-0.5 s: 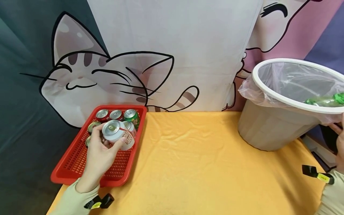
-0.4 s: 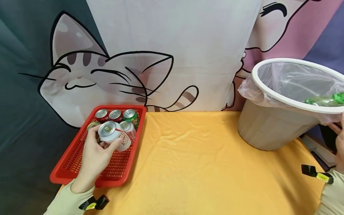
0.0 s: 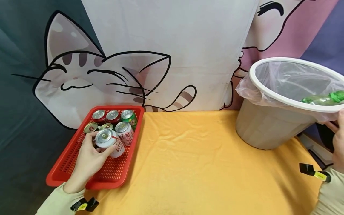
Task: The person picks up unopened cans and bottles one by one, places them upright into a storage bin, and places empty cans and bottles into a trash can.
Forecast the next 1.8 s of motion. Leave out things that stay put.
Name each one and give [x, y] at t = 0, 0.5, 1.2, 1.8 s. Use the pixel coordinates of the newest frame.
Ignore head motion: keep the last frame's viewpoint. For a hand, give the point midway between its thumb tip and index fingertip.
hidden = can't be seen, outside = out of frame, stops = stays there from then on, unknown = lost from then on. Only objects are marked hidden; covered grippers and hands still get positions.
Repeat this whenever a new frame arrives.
white and red soda can: [109, 142] [113, 146] [115, 145] [116, 145]
left hand: [107, 139] [111, 142] [113, 144] [110, 143]

